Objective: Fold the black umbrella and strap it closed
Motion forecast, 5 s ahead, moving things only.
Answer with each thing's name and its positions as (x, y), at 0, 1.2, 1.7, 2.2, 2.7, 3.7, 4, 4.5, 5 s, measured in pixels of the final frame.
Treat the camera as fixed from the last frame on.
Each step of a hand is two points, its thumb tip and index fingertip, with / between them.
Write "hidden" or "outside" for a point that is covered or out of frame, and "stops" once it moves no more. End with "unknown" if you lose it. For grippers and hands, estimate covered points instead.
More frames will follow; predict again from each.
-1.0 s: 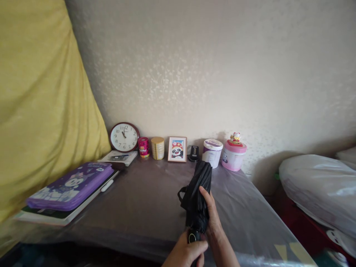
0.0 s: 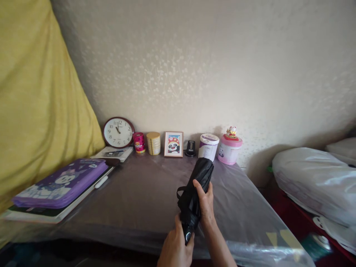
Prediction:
black folding umbrella: (194, 196) (195, 206) (193, 205) (195, 210) (192, 206) (188, 211) (182, 213) (184, 220) (182, 221)
right hand: (196, 180)/(200, 177) (201, 181)/(197, 180) (196, 183)/(197, 181) (201, 181)/(195, 186) (198, 183)/(198, 182) (193, 185)/(197, 183) (186, 188)/(190, 184) (188, 191)/(184, 188) (202, 192)/(198, 185)

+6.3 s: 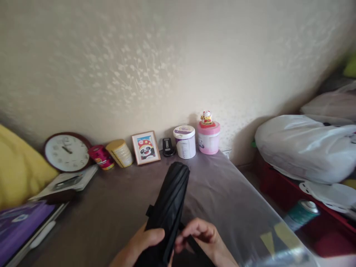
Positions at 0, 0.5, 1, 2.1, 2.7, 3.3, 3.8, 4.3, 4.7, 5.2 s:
black folding umbrella: (166, 219) (180, 236) (203, 266) hidden hidden hidden outside (222, 217) (225, 211) (224, 215)

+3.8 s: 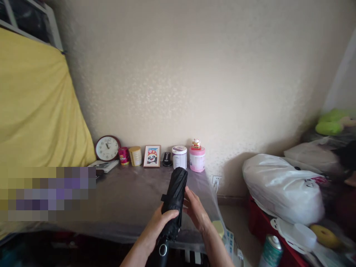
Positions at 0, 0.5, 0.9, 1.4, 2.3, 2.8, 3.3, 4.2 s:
black folding umbrella: (173, 207) (177, 199) (181, 198) (179, 197) (174, 198) (175, 199) (178, 204) (182, 204)
left hand: (178, 209)/(178, 208) (180, 199)/(182, 201) (181, 200)/(183, 200) (183, 204)/(181, 199) (177, 203)/(174, 197) (176, 200)/(175, 199) (168, 203)/(178, 218) unknown
right hand: (188, 188)/(180, 188) (182, 186)/(179, 187) (186, 187)/(186, 188) (176, 196)/(175, 190) (180, 188)/(184, 185) (185, 194)/(184, 190) (184, 200)/(181, 203) (187, 202)/(189, 199)

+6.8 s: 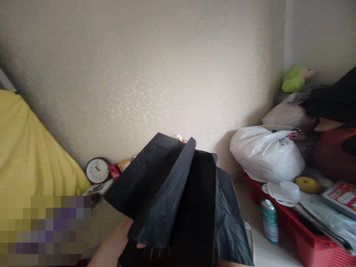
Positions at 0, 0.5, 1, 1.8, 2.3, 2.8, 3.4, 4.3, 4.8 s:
black folding umbrella: (181, 208) (172, 195) (170, 200) (163, 203) (162, 206) (163, 208) (165, 210) (162, 212) (169, 208)
left hand: (151, 206)/(148, 226) (156, 202)/(155, 215) (161, 209)/(159, 210) (158, 225)/(155, 203) (152, 225)/(152, 205) (161, 233)/(155, 211) (157, 234)/(152, 209) (158, 234)/(157, 210) (159, 234)/(155, 210)

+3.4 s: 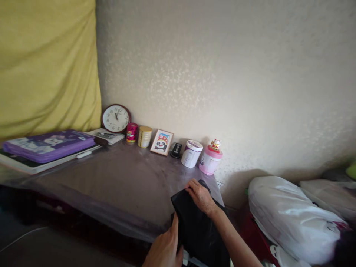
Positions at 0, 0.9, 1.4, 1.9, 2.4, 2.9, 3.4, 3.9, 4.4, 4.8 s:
right hand: (188, 189)/(185, 190) (183, 204)/(178, 204) (196, 188)/(192, 184) (197, 181)/(197, 183) (197, 180)/(196, 182) (197, 181)/(197, 182) (195, 179)/(195, 184) (192, 182)/(191, 186) (218, 188)/(216, 188) (224, 214)/(224, 213)

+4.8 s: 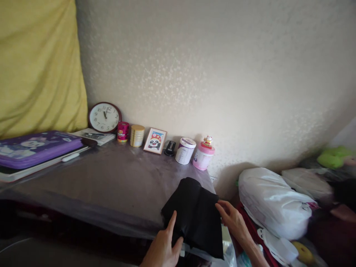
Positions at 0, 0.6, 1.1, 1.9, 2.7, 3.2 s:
black folding umbrella: (191, 215) (192, 215) (189, 215) (185, 212) (183, 209) (183, 209)
left hand: (179, 235)/(174, 211) (184, 237)/(176, 212) (183, 236)/(173, 211) (177, 247)/(180, 210) (176, 238)/(177, 211) (175, 240)/(173, 210)
right hand: (218, 205)/(217, 204) (216, 206)/(215, 201) (194, 183)/(194, 179) (179, 182)/(183, 177) (187, 196)/(183, 195) (176, 196)/(172, 191)

